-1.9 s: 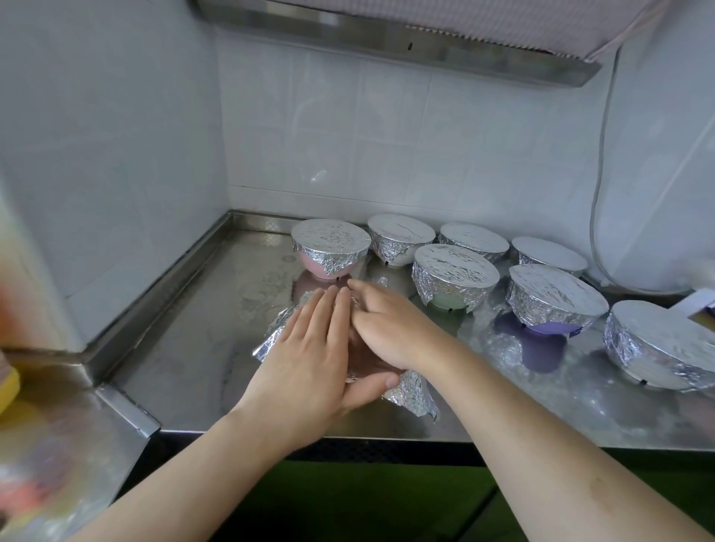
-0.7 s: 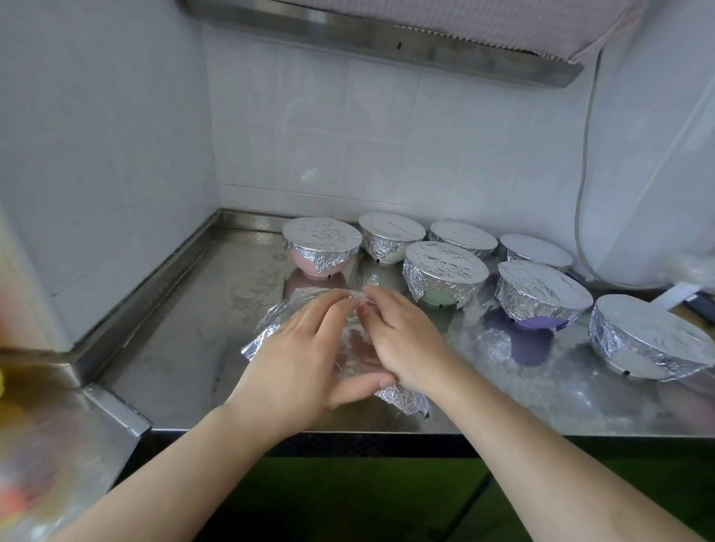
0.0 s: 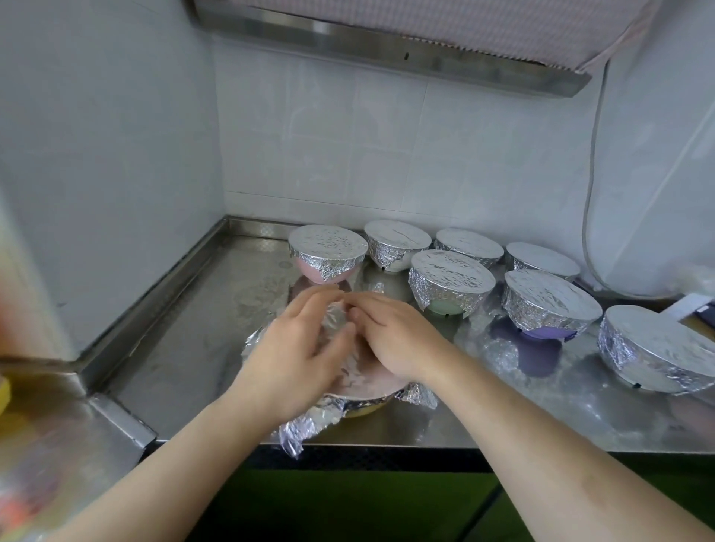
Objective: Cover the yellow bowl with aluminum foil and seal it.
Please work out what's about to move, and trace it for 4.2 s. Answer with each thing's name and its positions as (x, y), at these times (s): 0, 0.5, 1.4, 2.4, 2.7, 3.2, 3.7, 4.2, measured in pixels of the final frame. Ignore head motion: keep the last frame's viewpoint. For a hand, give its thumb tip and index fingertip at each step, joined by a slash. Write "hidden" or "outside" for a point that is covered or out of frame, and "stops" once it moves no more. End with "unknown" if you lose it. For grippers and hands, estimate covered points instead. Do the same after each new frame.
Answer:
left hand: (352, 325)/(350, 292) (322, 333)/(328, 332) (337, 315)/(327, 322) (318, 290)/(330, 293) (326, 305)/(348, 315) (334, 309)/(337, 310) (343, 340)/(344, 322) (340, 334)/(334, 332)
right hand: (353, 307)/(343, 305) (364, 329)/(386, 317) (376, 315)/(374, 321) (380, 308)/(368, 315) (385, 308)/(381, 301) (378, 314)/(372, 311) (368, 309)/(356, 298) (385, 304)/(386, 288)

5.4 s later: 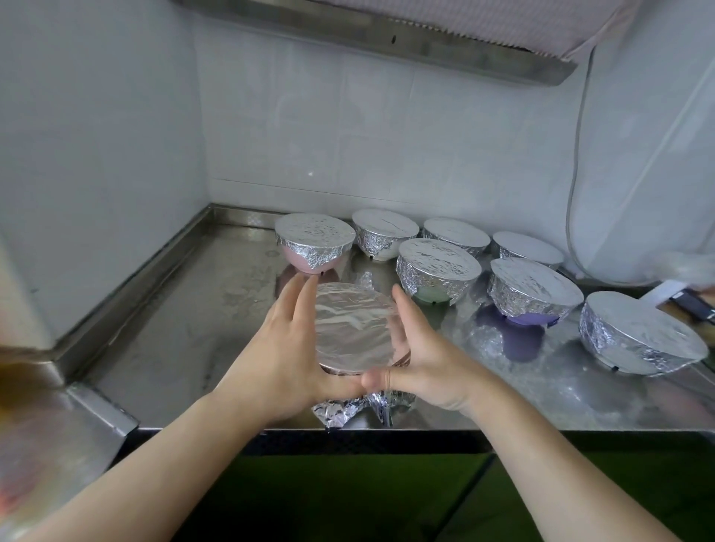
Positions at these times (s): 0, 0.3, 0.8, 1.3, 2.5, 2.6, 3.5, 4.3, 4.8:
aluminum foil sheet: (352, 331) (354, 330) (353, 326) (347, 327) (338, 338) (337, 338) (338, 337) (342, 337) (348, 334)
yellow bowl: (352, 352) (354, 351) (353, 349) (347, 349) (338, 358) (337, 358) (338, 359) (341, 360) (348, 355)
left hand: (382, 385)/(317, 267) (378, 389)/(315, 265) (375, 346)/(325, 264) (380, 379)/(333, 280) (319, 295)/(320, 309) (316, 294)/(317, 313) (315, 292)/(318, 275) (307, 296)/(316, 309) (321, 295)/(324, 288)
right hand: (353, 378)/(394, 286) (357, 389)/(399, 288) (400, 274)/(407, 259) (379, 309)/(388, 289) (359, 294)/(363, 279) (367, 295)/(376, 285) (369, 308)/(382, 286) (377, 304)/(392, 285) (394, 300)/(397, 284)

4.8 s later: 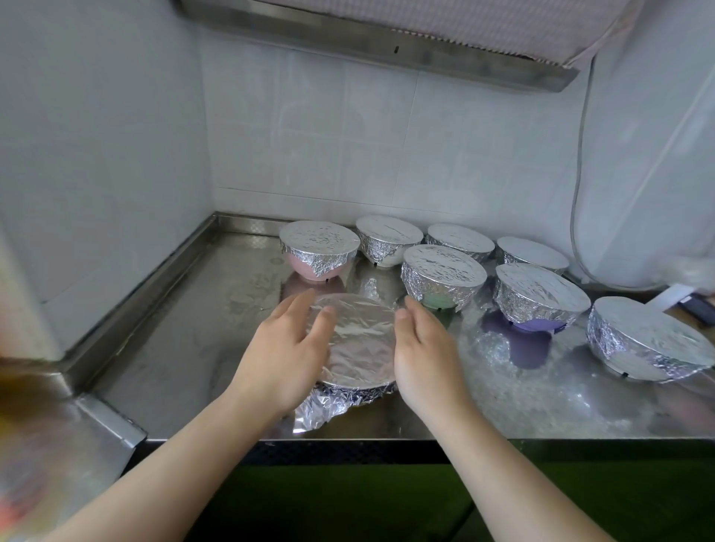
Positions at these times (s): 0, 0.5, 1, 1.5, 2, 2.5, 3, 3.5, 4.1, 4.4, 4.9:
aluminum foil sheet: (355, 343) (357, 344) (358, 341) (354, 340) (356, 338) (356, 337) (356, 337) (355, 336) (360, 338) (363, 338) (369, 341)
left hand: (329, 304)/(331, 297) (317, 308)/(328, 321) (324, 307)/(320, 303) (338, 306)/(320, 284) (367, 403)/(334, 285) (361, 416)/(325, 277) (353, 413)/(326, 273) (349, 420)/(321, 276) (373, 409)/(328, 271) (373, 409)/(330, 274) (403, 410)/(322, 286)
right hand: (401, 308)/(404, 292) (399, 307)/(380, 319) (393, 311)/(398, 297) (377, 318)/(401, 288) (346, 408)/(399, 293) (353, 409)/(403, 287) (351, 405)/(403, 283) (355, 412)/(401, 285) (361, 414)/(400, 286) (363, 411)/(400, 282) (421, 306)/(411, 295)

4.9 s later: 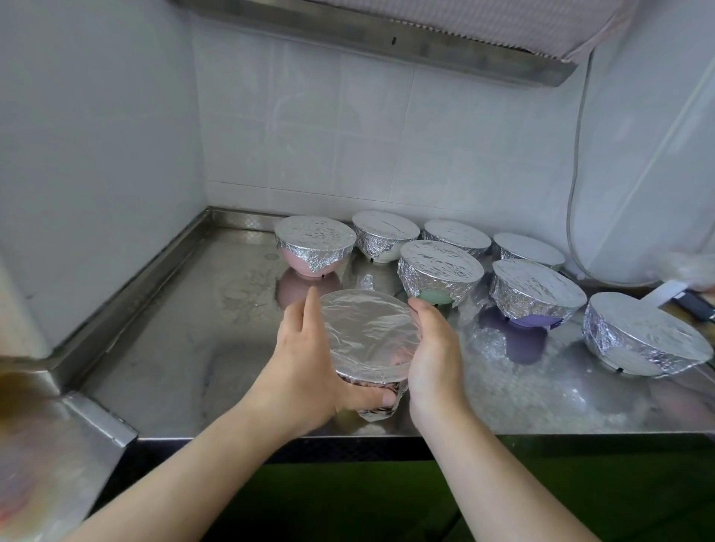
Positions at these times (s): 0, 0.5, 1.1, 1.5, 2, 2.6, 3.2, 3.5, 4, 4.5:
aluminum foil sheet: (366, 336) (356, 336) (348, 336) (345, 334) (346, 333) (347, 333) (351, 332) stops
yellow bowl: (364, 358) (354, 359) (348, 359) (344, 356) (346, 355) (345, 354) (349, 355) stops
left hand: (401, 406)/(318, 281) (320, 295)/(319, 274) (306, 301)/(296, 281) (355, 382)/(326, 280) (346, 419)/(324, 274) (329, 411)/(315, 276) (253, 316)/(276, 280) (321, 305)/(322, 281) (325, 308)/(299, 292) (323, 301)/(308, 294)
right hand: (419, 301)/(408, 290) (420, 299)/(404, 295) (406, 306)/(391, 295) (350, 359)/(393, 287) (343, 417)/(390, 282) unknown

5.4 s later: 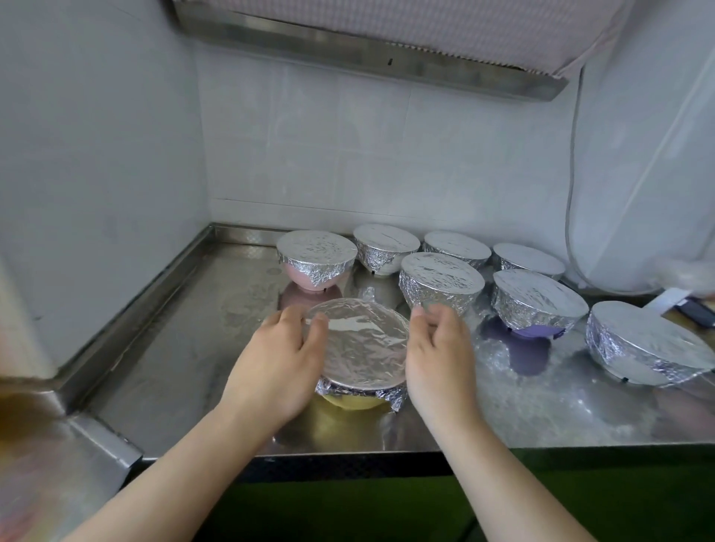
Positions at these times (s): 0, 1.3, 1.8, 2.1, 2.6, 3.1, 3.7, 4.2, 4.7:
left hand: (315, 317)/(318, 329) (376, 401)/(331, 309) (377, 421)/(326, 300) (374, 423)/(325, 295) (380, 419)/(328, 301) (375, 412)/(332, 292) (385, 409)/(327, 297) (383, 414)/(323, 299) (386, 411)/(331, 311)
right hand: (418, 306)/(424, 305) (387, 327)/(409, 291) (365, 391)/(403, 291) unknown

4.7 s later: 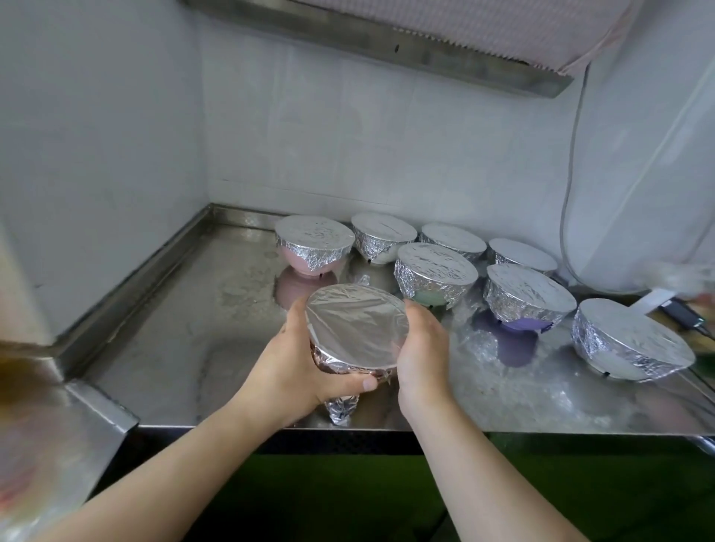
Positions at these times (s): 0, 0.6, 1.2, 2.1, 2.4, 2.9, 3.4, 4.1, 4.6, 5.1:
left hand: (376, 390)/(327, 293) (373, 400)/(315, 298) (365, 399)/(312, 318) (353, 384)/(305, 290) (368, 380)/(329, 293) (353, 405)/(329, 295) (336, 387)/(318, 290) (291, 375)/(307, 303) (331, 292)/(332, 273) (313, 317)/(326, 288)
right hand: (404, 302)/(393, 297) (401, 309)/(394, 299) (396, 307)/(397, 296) (406, 291)/(398, 296) (414, 298)/(406, 300) (383, 353)/(413, 288) (366, 404)/(409, 286) (414, 381)/(419, 293) (420, 305)/(407, 293) (423, 318)/(416, 296)

